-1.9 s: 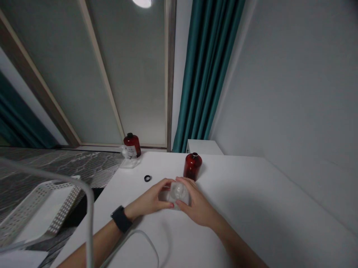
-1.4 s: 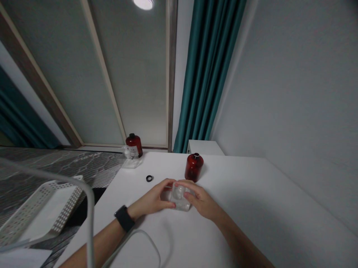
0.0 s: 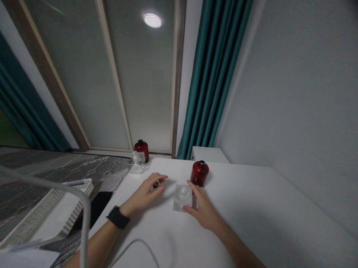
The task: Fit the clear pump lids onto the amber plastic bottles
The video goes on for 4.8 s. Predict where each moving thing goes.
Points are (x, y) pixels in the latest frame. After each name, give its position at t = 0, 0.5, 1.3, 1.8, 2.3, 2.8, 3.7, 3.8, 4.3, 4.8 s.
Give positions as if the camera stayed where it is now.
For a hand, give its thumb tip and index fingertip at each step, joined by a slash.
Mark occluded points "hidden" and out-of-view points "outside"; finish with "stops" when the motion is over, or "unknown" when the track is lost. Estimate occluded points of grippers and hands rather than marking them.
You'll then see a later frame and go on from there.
clear square glass bottle: (183, 198) (174, 186) (168, 171) stops
amber plastic bottle: (199, 173) (199, 173) (199, 173) (199, 173) (199, 173) (199, 175) (184, 191) (184, 191) (183, 188) (184, 191)
small black screw cap: (156, 184) (154, 184) (154, 185) (158, 182) (171, 193) (172, 194) (171, 190) (172, 190) (177, 197) (192, 190)
left hand: (164, 186)/(168, 178) (156, 189)/(156, 183) (154, 188)/(155, 185) (159, 185)/(159, 183) (170, 196)/(173, 193) (172, 197)/(174, 194) (172, 193)/(172, 190) (172, 194)/(172, 189) (177, 200)/(177, 193) (174, 196)/(178, 183)
right hand: (185, 207)/(185, 181) (176, 193)/(177, 176) (169, 176)/(171, 163) (179, 190)/(173, 181) (200, 183)/(195, 181) (205, 177)/(208, 165) (189, 191)/(189, 174) (189, 192)/(188, 173) (181, 203)/(179, 201) (193, 194)/(192, 187)

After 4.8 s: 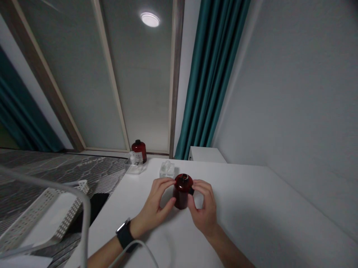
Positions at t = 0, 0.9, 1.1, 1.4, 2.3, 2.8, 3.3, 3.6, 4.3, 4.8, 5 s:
amber plastic bottle: (183, 191) (185, 202) stops
small black screw cap: (191, 191) (187, 186) stops
left hand: (173, 197)/(177, 183) (178, 205)/(183, 190) stops
right hand: (192, 194)/(191, 188) (192, 189)/(190, 185) (191, 189)/(187, 184) (191, 188)/(187, 183) (190, 188)/(184, 184) (190, 189)/(188, 183) (189, 190)/(190, 180) stops

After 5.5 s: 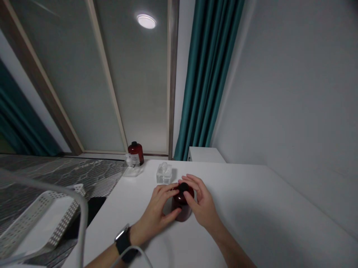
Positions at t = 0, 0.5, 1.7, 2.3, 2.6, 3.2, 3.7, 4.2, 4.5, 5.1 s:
clear square glass bottle: (164, 173) (164, 173) (164, 173) (164, 173) (164, 173) (164, 173) (164, 173) (162, 174) (163, 175) (183, 190)
amber plastic bottle: (183, 203) (183, 203) (184, 202) (184, 195) (187, 183) (184, 166) stops
small black screw cap: (183, 187) (184, 187) (185, 187) (186, 182) (189, 169) (186, 154) stops
left hand: (176, 206)/(180, 192) (176, 206)/(180, 192) (180, 207)/(181, 192) (168, 198)/(174, 186) (168, 201)/(176, 193) (168, 203)/(176, 198) (162, 192)/(167, 189) (157, 188)/(158, 173) (158, 186)/(159, 173) (168, 202)/(176, 192)
right hand: (185, 191)/(184, 178) (189, 188)/(186, 177) (187, 189)/(188, 180) (186, 190)/(186, 177) (191, 176)/(190, 166) (187, 159)/(187, 151) (193, 169)/(192, 158) (170, 181)/(165, 170) (171, 184)/(165, 172) (181, 199)/(184, 188)

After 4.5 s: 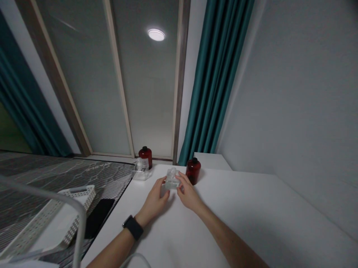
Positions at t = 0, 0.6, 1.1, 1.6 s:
clear square glass bottle: (172, 180) (192, 196) (216, 189) (235, 184)
left hand: (167, 191)/(168, 177) (179, 206)/(186, 197) (190, 224)/(202, 211) (231, 195)/(229, 174)
right hand: (179, 189)/(174, 177) (190, 205)/(193, 194) (215, 195)/(220, 189) (236, 190)/(239, 184)

